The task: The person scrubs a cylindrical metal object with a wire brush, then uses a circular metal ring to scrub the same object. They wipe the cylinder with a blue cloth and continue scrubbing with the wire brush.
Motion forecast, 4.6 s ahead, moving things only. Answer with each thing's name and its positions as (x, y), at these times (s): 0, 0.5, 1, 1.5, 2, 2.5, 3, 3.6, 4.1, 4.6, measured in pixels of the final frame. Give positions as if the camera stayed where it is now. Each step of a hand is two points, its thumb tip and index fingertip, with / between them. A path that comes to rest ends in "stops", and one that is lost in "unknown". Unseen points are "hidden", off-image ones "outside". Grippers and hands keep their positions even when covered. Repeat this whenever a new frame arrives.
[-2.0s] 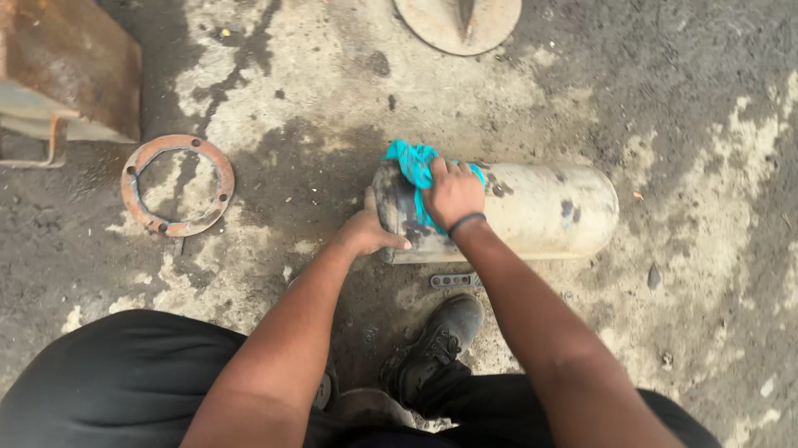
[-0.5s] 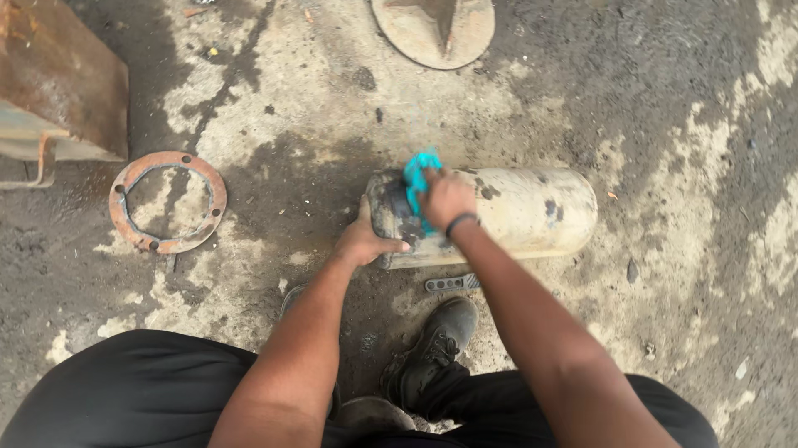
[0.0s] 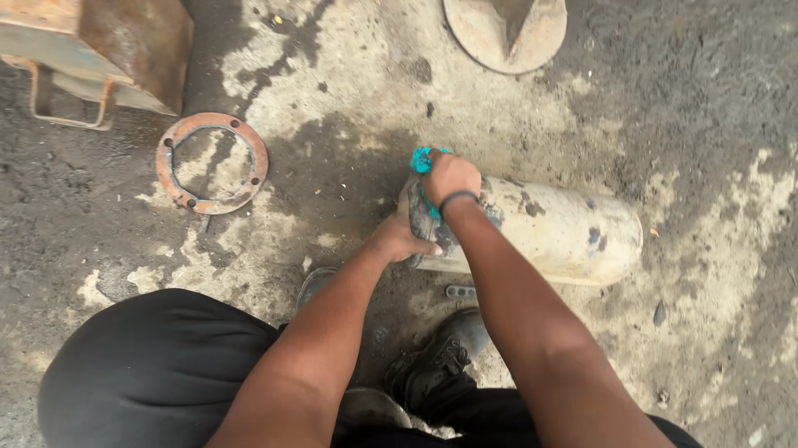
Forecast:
turquoise cloth: (425, 163) (441, 215) (433, 181) (421, 183) (452, 227) (469, 187) (476, 200) (518, 183) (475, 178) (399, 181)
left hand: (438, 253)/(402, 185) (432, 251)/(400, 191) (436, 256)/(404, 188) (435, 252)/(403, 188) (433, 249)/(401, 191) (441, 249)/(398, 189) (441, 207)/(413, 179) (444, 216)/(422, 183) (437, 227)/(416, 189) (428, 233)/(412, 195)
right hand: (436, 173)/(430, 160) (437, 253)/(438, 238) (435, 198)/(437, 181) (432, 177)/(428, 159) (447, 253)/(444, 230) (466, 205)/(476, 185) (458, 235)/(470, 200) (518, 192)/(530, 182) (488, 184)/(492, 171) (415, 190)/(411, 167)

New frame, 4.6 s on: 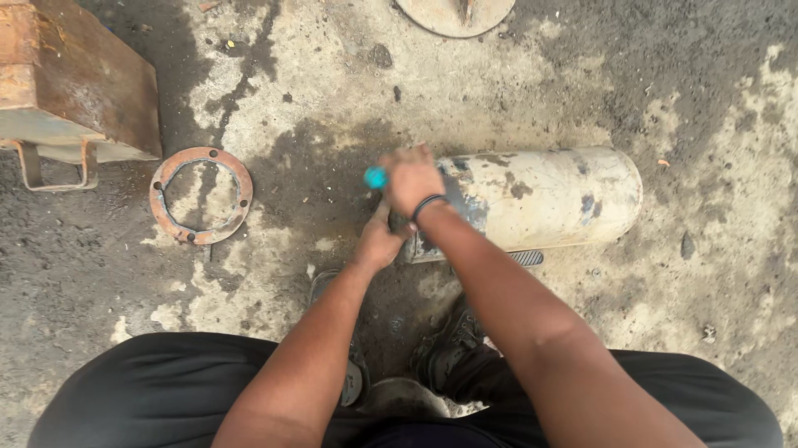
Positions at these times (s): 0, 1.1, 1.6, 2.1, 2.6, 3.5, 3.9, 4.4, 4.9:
turquoise cloth: (377, 178) (412, 193) (405, 164) (419, 232) (411, 173) (438, 222) (418, 224) (422, 152) (440, 189)
beige metal cylinder tank: (519, 202) (509, 211) (505, 210) (507, 213) (506, 212) (521, 234) (511, 226) (513, 218) (517, 225)
left hand: (416, 226)/(394, 190) (423, 247)/(393, 186) (424, 247)/(390, 185) (415, 243)/(393, 184) (422, 247)/(390, 185) (406, 214)/(390, 182) (393, 213)/(386, 167) (412, 214)/(392, 168) (409, 214)/(389, 169)
right hand: (394, 185)/(386, 162) (426, 211)/(421, 198) (414, 161)/(409, 158) (425, 252)/(413, 231) (421, 182)/(417, 163) (463, 205)/(468, 191) (412, 261)/(427, 227) (431, 169)/(428, 144) (455, 220)/(452, 195)

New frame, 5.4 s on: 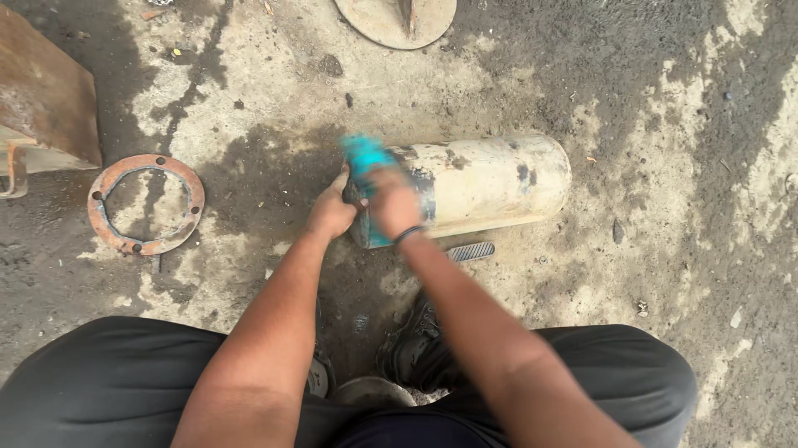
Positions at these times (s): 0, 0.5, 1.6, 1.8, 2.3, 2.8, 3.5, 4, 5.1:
turquoise cloth: (367, 165) (508, 154) (415, 210) (412, 209) (410, 217) (313, 196) (261, 266) hidden (249, 292)
grey wire brush: (466, 253) (466, 253) (466, 253) (466, 253) (466, 253) (466, 253) (466, 253) (484, 259) (498, 183)
beige metal cylinder tank: (460, 188) (459, 189) (525, 209) (525, 209) (525, 209) (525, 209) (525, 209) hidden (468, 196)
left hand: (363, 203)/(348, 176) (366, 204)/(341, 170) (374, 199)/(377, 227) (399, 212)/(397, 221) (404, 204)/(407, 199) (356, 191)/(353, 181) (259, 256)/(236, 249) unknown
right hand: (386, 191)/(373, 178) (507, 182)/(508, 163) (397, 219)/(398, 221) (396, 237)/(392, 240) (416, 227)/(400, 229) (344, 205)/(325, 216) (393, 289)/(395, 286) (394, 273)/(405, 264) (474, 212)/(495, 200)

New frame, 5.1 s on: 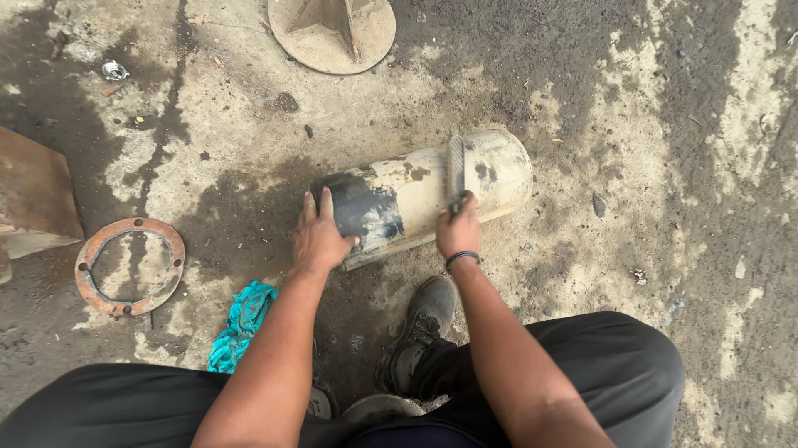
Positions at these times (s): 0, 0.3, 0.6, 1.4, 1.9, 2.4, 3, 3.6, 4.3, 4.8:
grey wire brush: (456, 177) (465, 173) (416, 212) (450, 197) (407, 214) (403, 183) (399, 176) (389, 172) (399, 194) (401, 168)
beige metal cylinder tank: (421, 195) (415, 200) (428, 203) (440, 199) (433, 196) (416, 195) stops
left hand: (359, 240)/(321, 186) (357, 245)/(321, 187) (356, 245)/(322, 185) (353, 234)/(315, 185) (354, 236)/(330, 186) (372, 255)/(355, 190) (370, 253)/(356, 188) (373, 252)/(356, 187) stops
right hand: (449, 209)/(467, 193) (464, 188)/(477, 201) (412, 234)/(429, 238) (442, 227)/(452, 218) (399, 244)/(416, 243) (401, 214)/(420, 218) (405, 208)/(424, 208) (399, 202)/(419, 202) (407, 230)/(424, 233) (407, 204)/(426, 206)

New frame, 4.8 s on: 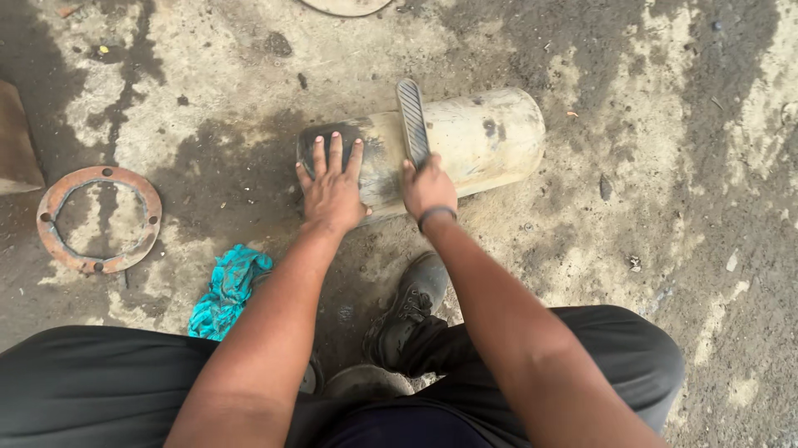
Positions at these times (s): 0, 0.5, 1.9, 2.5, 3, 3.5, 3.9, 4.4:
grey wire brush: (414, 127) (420, 136) (430, 133) (433, 133) (426, 196) (432, 149) (430, 116) (424, 125)
left hand: (369, 213)/(357, 139) (366, 208)/(357, 136) (370, 203)/(356, 121) (353, 183)/(361, 119) (386, 220)/(364, 138) (389, 217)/(369, 137) stops
right hand: (408, 169)/(428, 174) (414, 169)/(435, 177) (416, 159)/(437, 173) (424, 167)/(446, 133) (418, 217)/(439, 185) (425, 192)/(445, 160) (426, 152)/(444, 118) (422, 167)/(440, 133)

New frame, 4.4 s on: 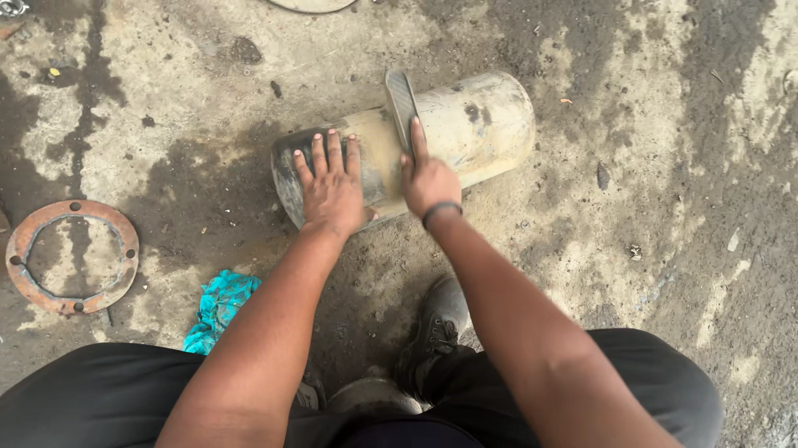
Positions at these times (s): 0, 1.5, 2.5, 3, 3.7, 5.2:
grey wire brush: (404, 116) (390, 146) (398, 156) (424, 121) (378, 161) (359, 189)
beige metal cylinder tank: (404, 148) (403, 150) (404, 152) (407, 150) (421, 156) (419, 159)
left hand: (379, 217)/(348, 132) (368, 212)/(343, 132) (377, 215)/(344, 131) (378, 214)/(346, 131) (353, 216)/(319, 137) (340, 214)/(297, 145)
right hand: (405, 161)/(422, 124) (389, 177)/(407, 139) (393, 188)/(418, 148) (411, 181)/(432, 126) (354, 218)/(377, 168) (347, 230)/(334, 216)

